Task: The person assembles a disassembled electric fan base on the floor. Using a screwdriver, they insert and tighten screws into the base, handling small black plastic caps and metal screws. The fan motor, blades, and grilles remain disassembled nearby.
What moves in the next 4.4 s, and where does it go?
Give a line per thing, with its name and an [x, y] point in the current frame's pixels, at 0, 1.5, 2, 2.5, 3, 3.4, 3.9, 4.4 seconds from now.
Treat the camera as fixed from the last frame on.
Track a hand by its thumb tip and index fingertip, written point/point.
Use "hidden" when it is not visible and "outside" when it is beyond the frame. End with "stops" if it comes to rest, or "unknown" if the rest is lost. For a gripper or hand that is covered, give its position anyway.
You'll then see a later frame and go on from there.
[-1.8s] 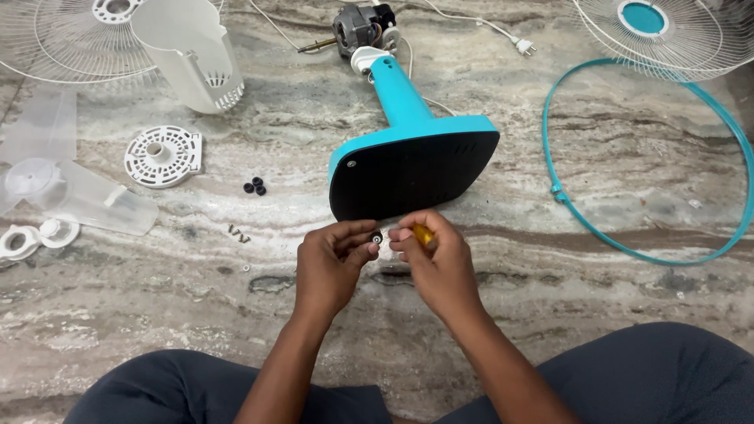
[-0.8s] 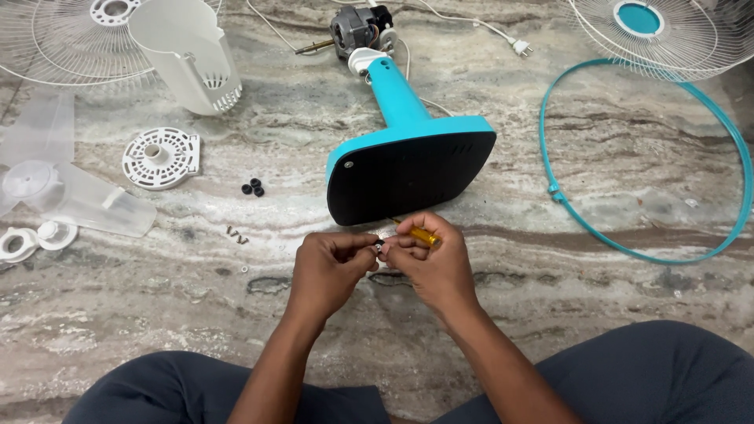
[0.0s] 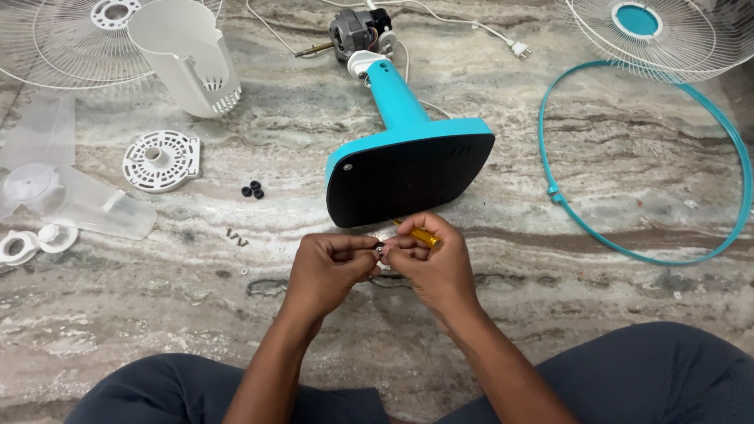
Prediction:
yellow-handled screwdriver: [421, 234] [419, 236] [414, 223] [412, 228] [405, 236] [398, 246] [404, 238] [404, 240]
black rubber foot with metal washer: [379, 247] [380, 247] [369, 243] stops
right hand: [388, 247]/[395, 234] [389, 244]/[397, 233] [408, 216]/[398, 217] [401, 224]/[392, 230] [384, 236]/[383, 236] [375, 251]/[374, 245] [386, 238]/[383, 235] [383, 240]/[381, 237]

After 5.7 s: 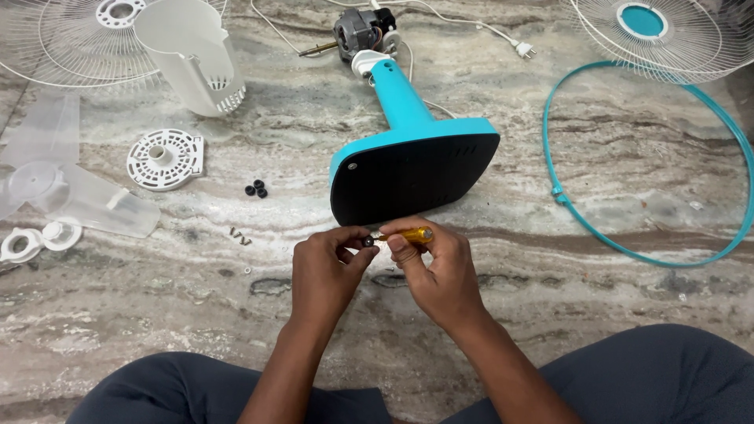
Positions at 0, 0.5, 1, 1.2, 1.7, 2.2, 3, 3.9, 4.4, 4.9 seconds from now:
yellow-handled screwdriver: [408, 236] [407, 233] [404, 238] [427, 224] [428, 245] [410, 247] [391, 240] [376, 238] [375, 234] [385, 226]
black rubber foot with metal washer: [368, 240] [369, 242] [370, 243] [368, 243] [373, 237] [369, 239] [357, 234] [350, 231] stops
left hand: [376, 251]/[365, 234] [377, 252]/[369, 234] [375, 253]/[368, 235] [376, 250]/[367, 234] [381, 245]/[379, 231] [371, 244]/[375, 240] [354, 244]/[363, 240] [341, 235]/[332, 194] [345, 231]/[334, 193] [345, 230]/[334, 188]
right hand: [388, 236]/[384, 233] [385, 235]/[383, 234] [381, 239]/[380, 233] [416, 219]/[408, 227] [406, 226]/[386, 231] [373, 249]/[374, 237] [364, 240]/[364, 232] [354, 233]/[356, 225] [356, 229]/[359, 222] [357, 225]/[366, 222]

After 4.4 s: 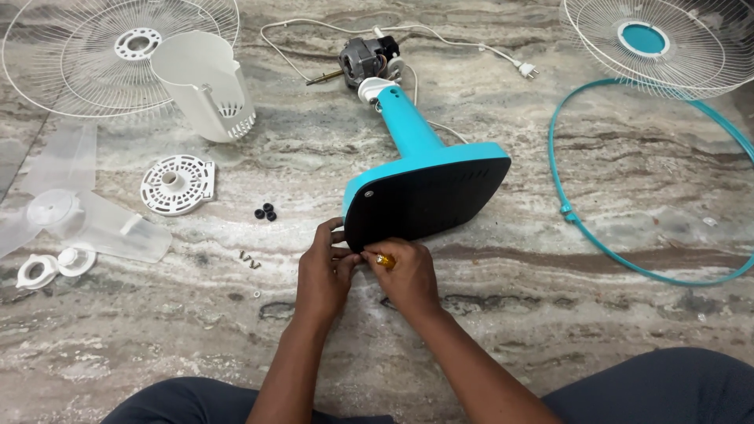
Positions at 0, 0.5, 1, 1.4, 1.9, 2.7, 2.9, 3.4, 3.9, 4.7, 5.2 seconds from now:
yellow-handled screwdriver: [384, 259] [395, 251] [434, 249] [392, 270] [387, 285] [387, 286] [387, 288] [385, 289] [380, 286] [379, 284] [373, 274]
right hand: [365, 254]/[368, 247] [367, 250]/[375, 247] [411, 244]/[411, 256] [393, 280]/[402, 267] [386, 289]/[382, 288] [384, 295]/[383, 284] [383, 294]/[381, 284] [377, 291]/[379, 291] [373, 288]/[382, 283] [372, 288]/[381, 283] [377, 275]/[364, 288]

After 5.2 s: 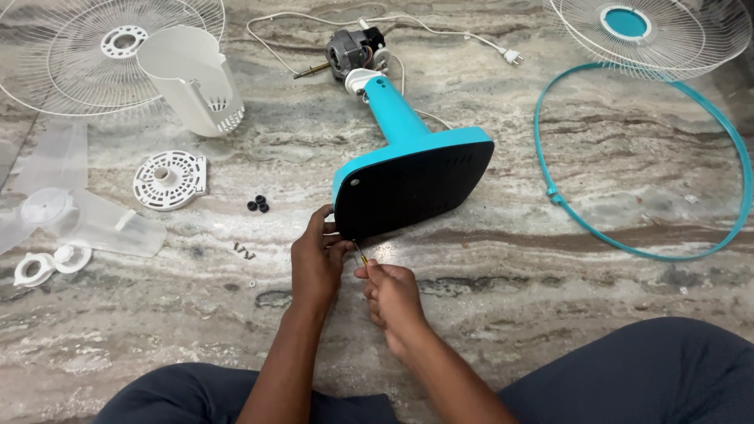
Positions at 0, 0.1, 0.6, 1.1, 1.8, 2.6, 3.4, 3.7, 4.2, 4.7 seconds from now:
yellow-handled screwdriver: [366, 263] [364, 263] [365, 262] [364, 266] [367, 263] [367, 264] [371, 272] [371, 271] [366, 264] [379, 282]
right hand: [370, 263]/[358, 276] [371, 262]/[356, 276] [363, 268]/[369, 275] [368, 269]/[362, 280] [366, 267]/[360, 276] [363, 264]/[368, 283] [368, 270]/[371, 274] [369, 270]/[373, 273] [365, 265]/[365, 275] [373, 261]/[371, 271]

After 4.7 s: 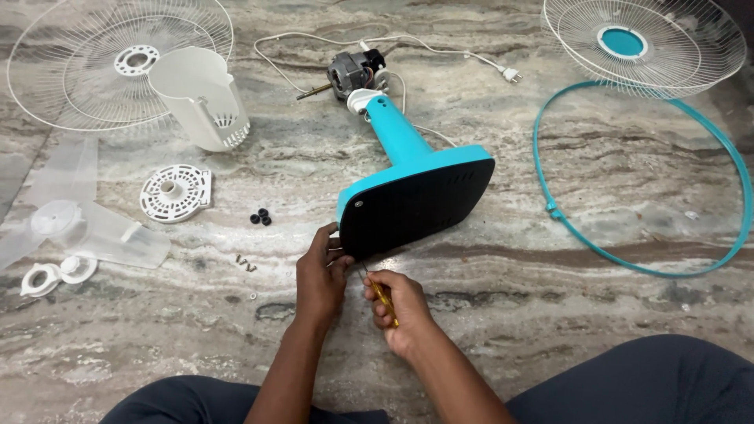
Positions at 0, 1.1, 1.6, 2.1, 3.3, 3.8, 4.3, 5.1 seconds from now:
yellow-handled screwdriver: [379, 294] [376, 286] [380, 272] [378, 272] [381, 289] [388, 295] [396, 252] [391, 249]
left hand: [342, 259]/[340, 224] [342, 256]/[338, 220] [354, 264]/[339, 219] [360, 262]/[341, 221] [350, 265]/[337, 219] [325, 246]/[321, 240] [360, 214]/[354, 182] [363, 212]/[360, 179]
right hand: [374, 273]/[371, 283] [371, 277]/[370, 291] [376, 278]/[377, 285] [374, 278]/[375, 285] [369, 293]/[377, 295] [386, 313]/[381, 292] [400, 257]/[390, 255] [388, 259]/[385, 255]

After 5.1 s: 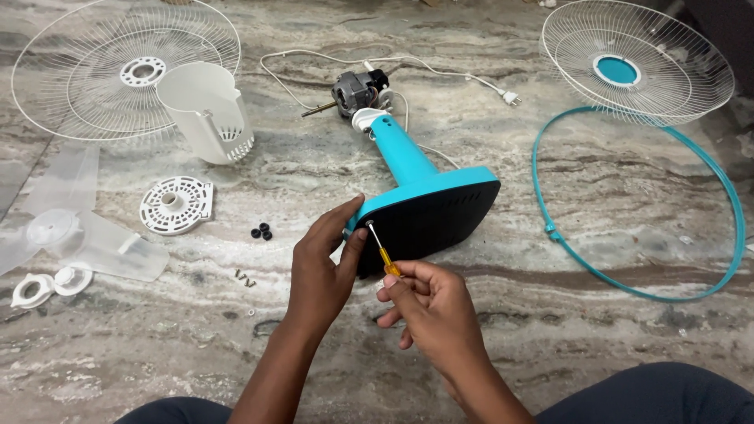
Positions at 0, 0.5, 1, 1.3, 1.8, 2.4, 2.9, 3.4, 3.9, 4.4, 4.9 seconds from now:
yellow-handled screwdriver: [391, 267] [389, 270] [390, 271] [391, 262] [394, 257] [393, 258] [389, 250] [395, 261] [394, 264] [393, 269] [400, 276]
left hand: [364, 230]/[362, 196] [364, 236]/[364, 198] [359, 243]/[366, 199] [366, 242]/[368, 203] stops
right hand: [388, 279]/[384, 273] [389, 276]/[371, 276] [399, 267]/[376, 278] [397, 269]/[378, 277] [393, 276]/[399, 266] [402, 261]/[381, 262] [392, 270]/[396, 252] [393, 264]/[392, 257] [392, 272]/[385, 267] [383, 275]/[384, 261] [392, 274]/[395, 255]

